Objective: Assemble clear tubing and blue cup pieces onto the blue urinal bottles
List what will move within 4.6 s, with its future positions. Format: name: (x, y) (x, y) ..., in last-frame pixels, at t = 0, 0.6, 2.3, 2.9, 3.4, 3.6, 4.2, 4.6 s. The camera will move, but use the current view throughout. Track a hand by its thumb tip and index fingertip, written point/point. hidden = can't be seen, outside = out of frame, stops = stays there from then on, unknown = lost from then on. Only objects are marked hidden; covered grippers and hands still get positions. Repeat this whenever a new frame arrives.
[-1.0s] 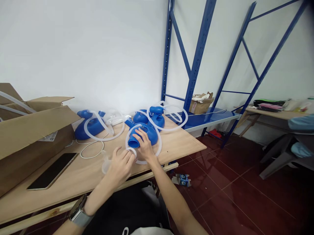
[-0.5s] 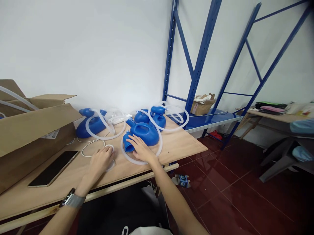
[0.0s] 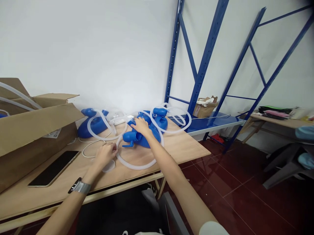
clear corrugated tubing: (137, 167) (137, 167) (140, 175) (141, 178) (143, 182) (143, 184) (144, 194) (144, 194)
left hand: (117, 148)/(115, 151) (130, 123)/(128, 118) (129, 124)/(130, 121) (125, 119)/(126, 123) (111, 115)/(116, 121) (116, 118)/(116, 124) (132, 124)/(127, 128) (131, 130)/(123, 129)
right hand: (131, 124)/(133, 121) (130, 124)/(134, 124) (135, 123)/(132, 116) (128, 125)/(133, 127) (128, 125)/(133, 128) (128, 124)/(133, 127) (128, 132)/(130, 126) (130, 136)/(130, 128)

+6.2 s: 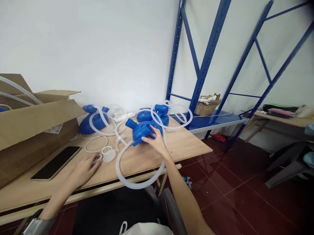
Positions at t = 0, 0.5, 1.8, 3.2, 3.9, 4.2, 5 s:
blue cup piece with handle: (142, 133) (140, 127) (152, 126) (157, 125) (157, 128) (159, 128) (160, 128)
clear corrugated tubing: (138, 186) (134, 187) (142, 175) (140, 181) (148, 200) (151, 193) (153, 199)
left hand: (102, 159)/(101, 158) (127, 137)/(125, 129) (137, 120)/(137, 120) (143, 126)/(139, 128) (147, 134)/(137, 137) (148, 132)/(139, 137) (149, 131)/(139, 136)
right hand: (142, 138)/(148, 125) (142, 137)/(149, 127) (150, 127)/(159, 126) (160, 125)/(167, 122) (160, 130)/(167, 126) (160, 130)/(169, 125) (164, 129)/(171, 123)

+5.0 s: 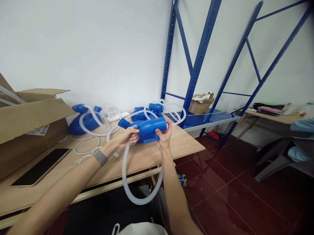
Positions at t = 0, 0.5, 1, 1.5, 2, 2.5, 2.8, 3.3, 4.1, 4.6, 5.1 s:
blue cup piece with handle: (152, 127) (153, 129) (151, 132) (149, 126) (150, 126) (153, 128) (157, 134) (158, 137) (151, 132) (152, 135) (160, 134)
clear corrugated tubing: (141, 202) (144, 215) (146, 214) (140, 191) (145, 191) (148, 194) (155, 205) (158, 205) (157, 199) (155, 199) (158, 198)
left hand: (141, 131)/(130, 136) (140, 132)/(130, 135) (138, 132)/(129, 141) (135, 128)/(132, 129) (132, 128)/(133, 132) (137, 130)/(135, 133) (141, 136)/(136, 140) (146, 152)/(138, 156) (139, 140)/(132, 152) (138, 150)/(131, 156) (136, 157)/(132, 165)
right hand: (156, 128)/(164, 122) (158, 131)/(166, 116) (156, 135)/(164, 113) (150, 125)/(160, 114) (146, 128)/(156, 114) (151, 131)/(157, 116) (159, 139)/(161, 118) (170, 132)/(160, 114) (161, 125)/(152, 116) (156, 131)/(154, 116) (163, 130)/(162, 114)

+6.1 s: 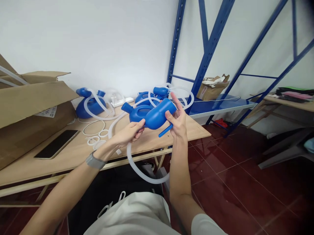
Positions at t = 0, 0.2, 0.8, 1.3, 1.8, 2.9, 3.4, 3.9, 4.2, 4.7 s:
blue cup piece with handle: (159, 114) (162, 114) (168, 109) (151, 113) (142, 113) (127, 124) (132, 120) (134, 118) (126, 123) (116, 131)
clear corrugated tubing: (152, 181) (151, 181) (143, 157) (130, 149) stops
white plastic ring: (93, 140) (93, 140) (93, 140) (93, 140) hidden (81, 135) (82, 136) (79, 130) (77, 125) (101, 130)
left hand: (146, 117)/(137, 131) (150, 115)/(137, 128) (136, 87)/(125, 95) (119, 90)/(117, 87) (98, 148)/(102, 139) (88, 133)/(87, 132) (84, 132)/(82, 129) unknown
right hand: (166, 110)/(171, 91) (168, 111)/(175, 90) (176, 106)/(185, 91) (152, 110)/(162, 103) (136, 116)/(153, 101) (124, 125)/(129, 114) (129, 121)/(135, 111) (131, 119)/(140, 109) (122, 129)/(129, 118) (110, 139)/(115, 128)

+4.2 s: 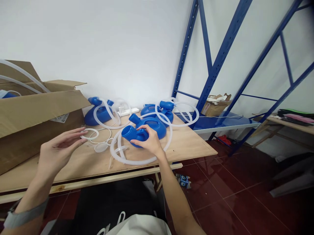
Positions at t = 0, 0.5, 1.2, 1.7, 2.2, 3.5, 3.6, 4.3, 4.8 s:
blue cup piece with handle: (134, 134) (125, 142) (123, 143) (126, 144) (146, 132) (132, 142) (135, 143) stops
white plastic ring: (110, 142) hidden hidden hidden hidden hidden hidden (127, 115) (132, 120)
white plastic ring: (90, 134) (112, 141) (106, 145) (110, 147) (133, 130) (122, 139) (125, 139) stops
left hand: (87, 139)/(85, 135) (111, 149)/(108, 149) (112, 151)/(108, 137) (115, 155)/(113, 139) (138, 139)/(137, 122) (113, 146)/(114, 141) unknown
right hand: (130, 140)/(137, 130) (119, 151)/(124, 139) (126, 146)/(137, 119) (129, 151)/(126, 135) (147, 132)/(145, 126) (134, 160)/(135, 130) (137, 159)/(138, 130) (149, 122)/(152, 119) (149, 122)/(152, 122)

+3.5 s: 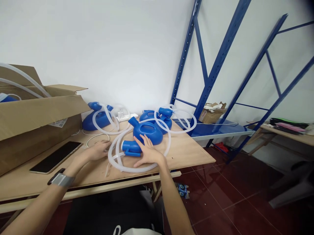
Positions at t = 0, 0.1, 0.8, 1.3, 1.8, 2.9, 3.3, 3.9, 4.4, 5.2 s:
blue cup piece with handle: (132, 148) (135, 150) (135, 150) (135, 150) (135, 150) (135, 150) (136, 149) (141, 138) (140, 137) (145, 142)
blue urinal bottle: (148, 133) (148, 133) (148, 136) (150, 138) (151, 138) (154, 136) stops
white plastic ring: hidden hidden (127, 121) (132, 126) (133, 128) (133, 123) stops
white plastic ring: (122, 146) (126, 146) (126, 146) (126, 146) (126, 146) (126, 146) (128, 144) (131, 130) (130, 130) hidden
translucent round lid: (99, 154) (99, 154) (99, 154) (99, 154) (99, 154) (100, 151) (98, 151) (126, 129) (127, 128) (136, 143)
right hand: (133, 168)/(134, 136) (136, 166)/(137, 136) (148, 128)/(151, 125) (149, 128)/(151, 129) (150, 128)/(151, 128) (141, 136)/(141, 131) (135, 157)/(133, 141) (142, 146)/(141, 129) (138, 142)/(140, 128) (148, 137)/(139, 135)

